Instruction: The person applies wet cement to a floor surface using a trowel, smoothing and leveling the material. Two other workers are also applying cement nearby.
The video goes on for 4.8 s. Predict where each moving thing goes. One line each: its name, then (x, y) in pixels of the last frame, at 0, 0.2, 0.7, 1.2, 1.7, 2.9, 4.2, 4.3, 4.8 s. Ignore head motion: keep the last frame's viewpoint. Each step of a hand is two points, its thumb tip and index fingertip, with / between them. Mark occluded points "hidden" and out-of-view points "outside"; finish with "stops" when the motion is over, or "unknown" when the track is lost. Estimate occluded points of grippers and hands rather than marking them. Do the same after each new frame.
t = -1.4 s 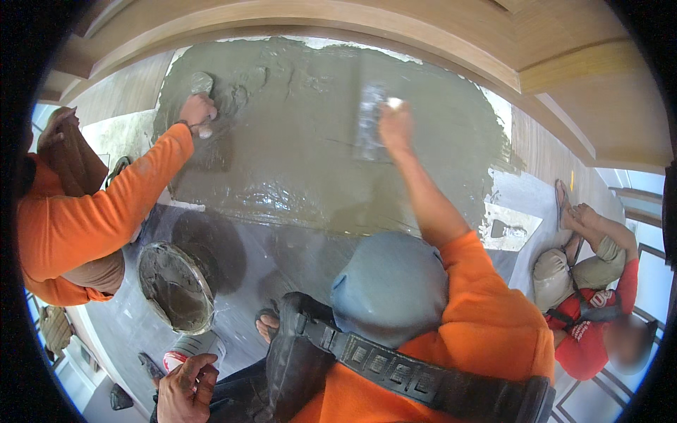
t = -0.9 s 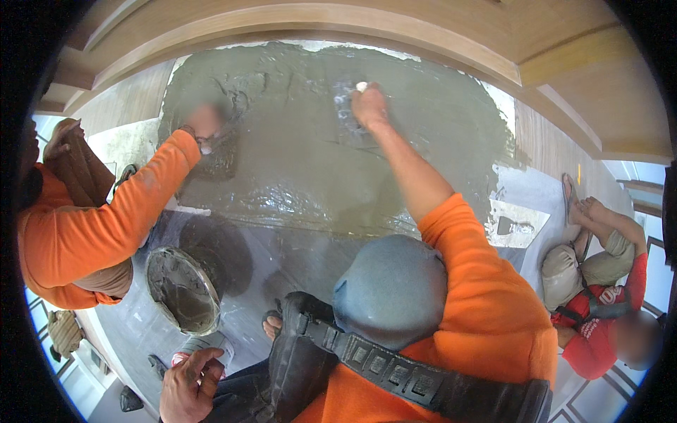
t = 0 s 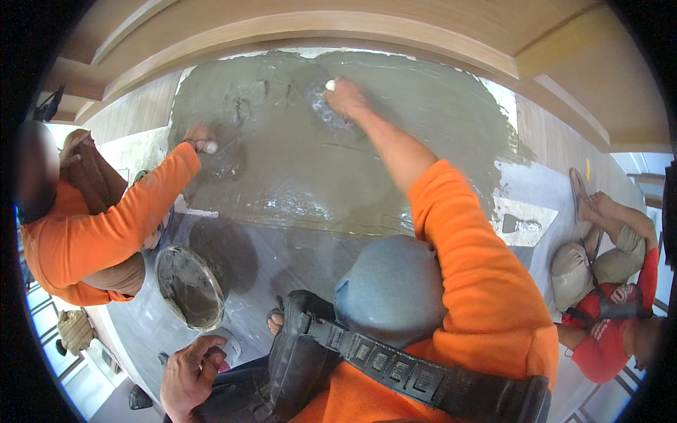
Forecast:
rectangular steel trowel with white handle: (327, 102) (366, 107) (382, 106) (366, 126) (460, 127) (315, 124) (328, 143) (320, 131) (269, 110)
left hand: (217, 359)/(219, 346) (216, 360)/(218, 349) (218, 351)/(220, 335) (219, 348)/(219, 334) (218, 345)/(217, 333) (226, 370)/(221, 352) (248, 366)/(243, 347) (251, 364)/(247, 344) (239, 384)/(233, 366)
right hand: (332, 90)/(342, 86) (369, 99)/(380, 95) (382, 95)/(394, 93) (373, 122)/(376, 115) (461, 122)/(472, 125) (307, 118)/(312, 121) (321, 143)/(328, 144) (309, 126)/(316, 126) (255, 119)/(269, 110)

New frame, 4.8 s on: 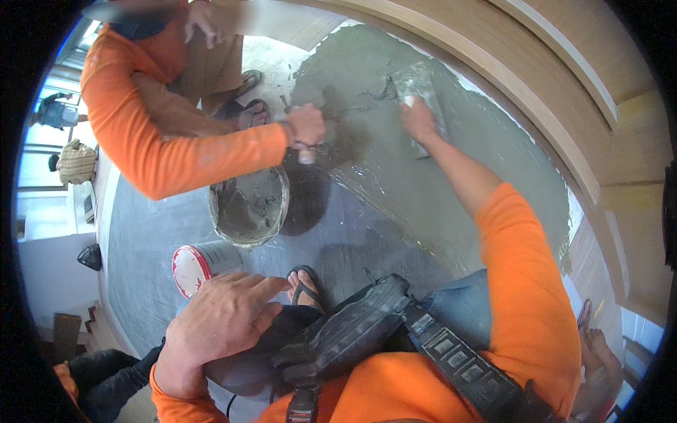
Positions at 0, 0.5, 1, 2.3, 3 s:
rectangular steel trowel with white handle: (419, 106) (397, 94) (436, 107) (429, 98) (462, 129)
left hand: (277, 311)/(284, 289) (262, 304)/(267, 285) (264, 299)/(270, 280) (280, 298)/(287, 278) (284, 295)/(294, 275)
right hand: (405, 104)/(417, 105) (386, 94)/(393, 93) (428, 97)/(438, 100) (420, 89)/(432, 94) (455, 116)/(464, 122)

